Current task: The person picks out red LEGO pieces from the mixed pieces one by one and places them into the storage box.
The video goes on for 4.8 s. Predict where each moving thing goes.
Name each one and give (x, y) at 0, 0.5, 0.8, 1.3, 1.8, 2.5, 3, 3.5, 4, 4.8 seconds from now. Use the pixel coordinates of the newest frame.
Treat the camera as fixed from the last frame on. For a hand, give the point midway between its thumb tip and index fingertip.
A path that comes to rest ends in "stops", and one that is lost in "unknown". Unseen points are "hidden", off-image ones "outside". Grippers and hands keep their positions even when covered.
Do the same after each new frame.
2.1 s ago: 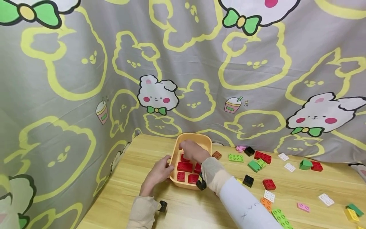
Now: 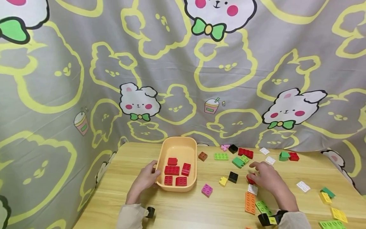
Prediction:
square red brick: (251, 179) (251, 177) (251, 176) (234, 166) (210, 157) (185, 151) (183, 157) (184, 159) stops
right hand: (250, 173) (249, 178) (249, 178) (233, 168) (207, 158) (184, 153) (182, 158) (184, 160) (186, 150) (243, 147)

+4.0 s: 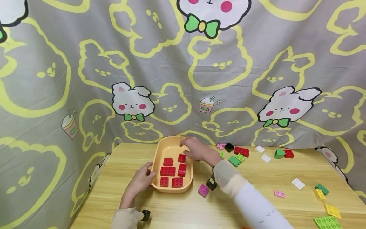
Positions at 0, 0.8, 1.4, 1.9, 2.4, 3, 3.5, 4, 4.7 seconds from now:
long red brick: (241, 151) (241, 151) (241, 151) (242, 149) (229, 142) (204, 144) (181, 143) (172, 147) (167, 153)
right hand: (182, 150) (239, 146) (243, 152) (241, 149) (226, 143) (201, 144) (179, 144) (171, 148) (169, 158)

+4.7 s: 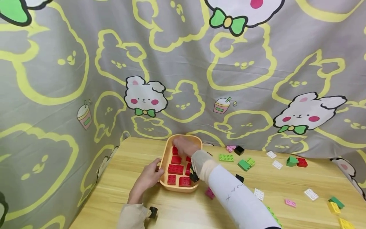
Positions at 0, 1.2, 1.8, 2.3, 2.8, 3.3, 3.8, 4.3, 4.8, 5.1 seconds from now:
small red brick: (301, 162) (301, 162) (301, 162) (301, 162) (302, 162) (304, 163) (301, 160) (271, 155) (239, 159) (225, 156)
right hand: (178, 156) (218, 147) (266, 148) (296, 159) (301, 162) (304, 165) (300, 163) (271, 157) (236, 159) (221, 156)

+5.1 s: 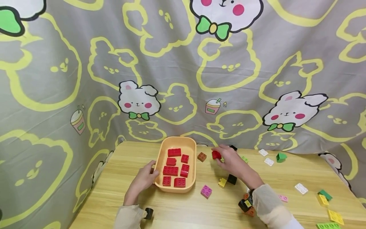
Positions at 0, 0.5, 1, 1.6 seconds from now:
small red brick: (217, 155) (194, 148) (187, 147) hidden
right hand: (214, 155) (191, 149) (186, 149) (184, 153)

